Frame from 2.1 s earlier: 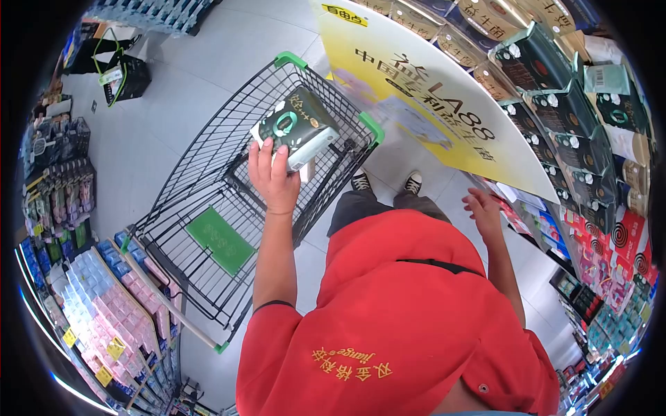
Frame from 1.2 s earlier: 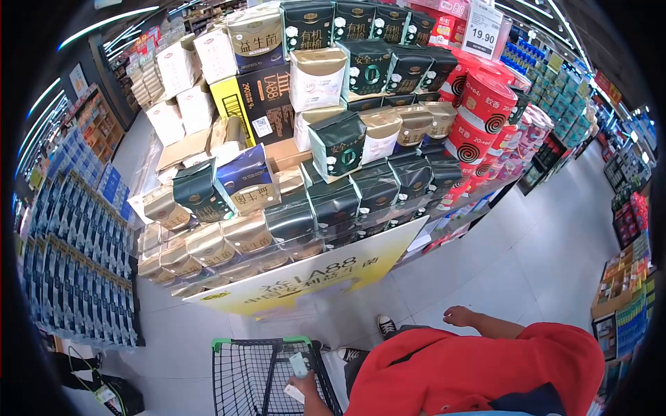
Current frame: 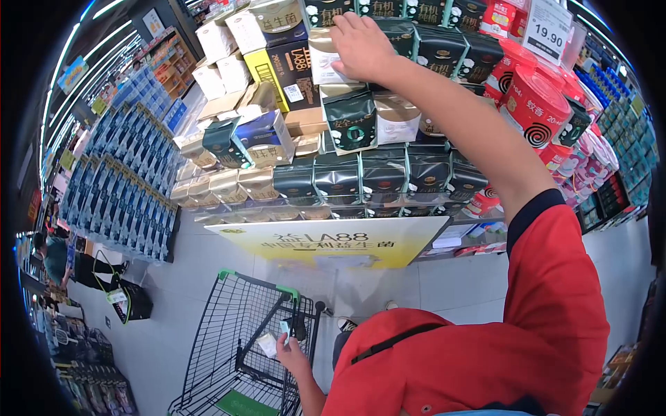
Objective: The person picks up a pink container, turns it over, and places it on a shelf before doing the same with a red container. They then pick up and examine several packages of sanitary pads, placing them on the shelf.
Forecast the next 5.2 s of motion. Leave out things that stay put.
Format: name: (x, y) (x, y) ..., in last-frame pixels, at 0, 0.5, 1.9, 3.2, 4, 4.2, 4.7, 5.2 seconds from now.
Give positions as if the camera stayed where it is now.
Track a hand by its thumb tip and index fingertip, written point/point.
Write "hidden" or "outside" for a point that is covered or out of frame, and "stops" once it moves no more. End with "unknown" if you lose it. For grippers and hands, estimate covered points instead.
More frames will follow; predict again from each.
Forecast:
gold, white and purple sanitary pad pack: (331, 58) (311, 114) (359, 260) (337, 276) (344, 275) stops
left hand: (291, 339)/(286, 334) (311, 313)/(289, 291) (358, 278)/(357, 263) (340, 297)/(330, 284) (348, 295)/(336, 285) stops
right hand: (339, 60)/(339, 34) (324, 124)/(321, 85) (383, 267)/(375, 238) (356, 278)/(348, 260) (364, 277)/(356, 265) stops

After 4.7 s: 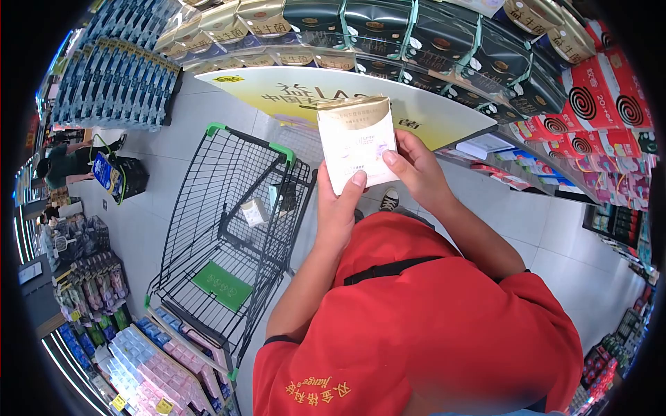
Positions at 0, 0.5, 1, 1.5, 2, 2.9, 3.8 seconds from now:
gold, white and purple sanitary pad pack: (357, 144) (357, 142) (355, 142) (348, 137) (321, 123) (260, 130) (225, 151)
right hand: (385, 154)/(380, 133) (384, 151)/(378, 134) (381, 152)/(376, 135) (375, 148)/(371, 125) (345, 137)/(349, 107) (271, 113)/(270, 106) (219, 147)/(232, 119)

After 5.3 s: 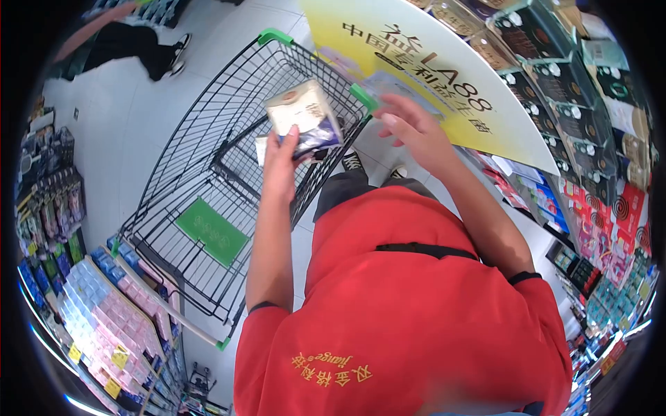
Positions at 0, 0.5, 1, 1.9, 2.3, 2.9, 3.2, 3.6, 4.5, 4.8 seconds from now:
gold, white and purple sanitary pad pack: (305, 120) (285, 151) (290, 158) hidden hidden hidden hidden hidden hidden hidden
dark green sanitary pad pack: hidden hidden hidden hidden hidden (569, 223) (536, 228) (530, 229) (510, 229) (503, 216)
left hand: (291, 128)/(291, 125) (290, 160)/(269, 158) (301, 163)/(291, 158) (296, 174)/(281, 157) (386, 191)/(373, 165) (558, 294)/(566, 228) unknown
right hand: (388, 116)/(383, 98) (440, 160)/(434, 152) (524, 188)/(519, 173) unknown

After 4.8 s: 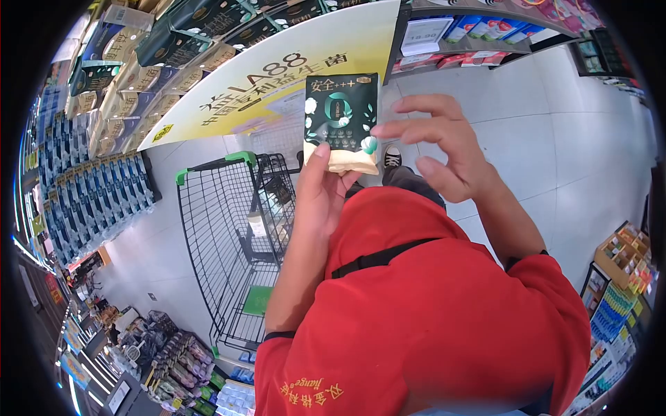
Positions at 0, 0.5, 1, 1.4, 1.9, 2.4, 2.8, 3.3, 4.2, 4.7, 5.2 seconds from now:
dark green sanitary pad pack: (341, 122) (317, 133) (318, 145) (323, 148) (327, 142) (314, 151) (299, 145) (284, 151) (256, 185) (239, 211) (232, 262)
left hand: (319, 144)/(343, 138) (288, 156)/(319, 145) (287, 168)/(318, 155) (291, 170)/(321, 156) (302, 176)/(315, 153) (281, 179)/(295, 145) (279, 178)/(282, 142) (259, 178)/(261, 147) (207, 213)/(235, 183) (204, 233)/(226, 210) (230, 278)/(218, 263)
right hand: (418, 156)/(401, 132) (375, 183)/(362, 177) (358, 179)/(339, 165) (354, 178)/(343, 159) (334, 140)/(358, 86) (312, 141)/(317, 87) (290, 151)/(306, 94) (272, 142)/(281, 102) (226, 179)/(233, 147) (209, 210)/(213, 185) (233, 264)/(207, 247)

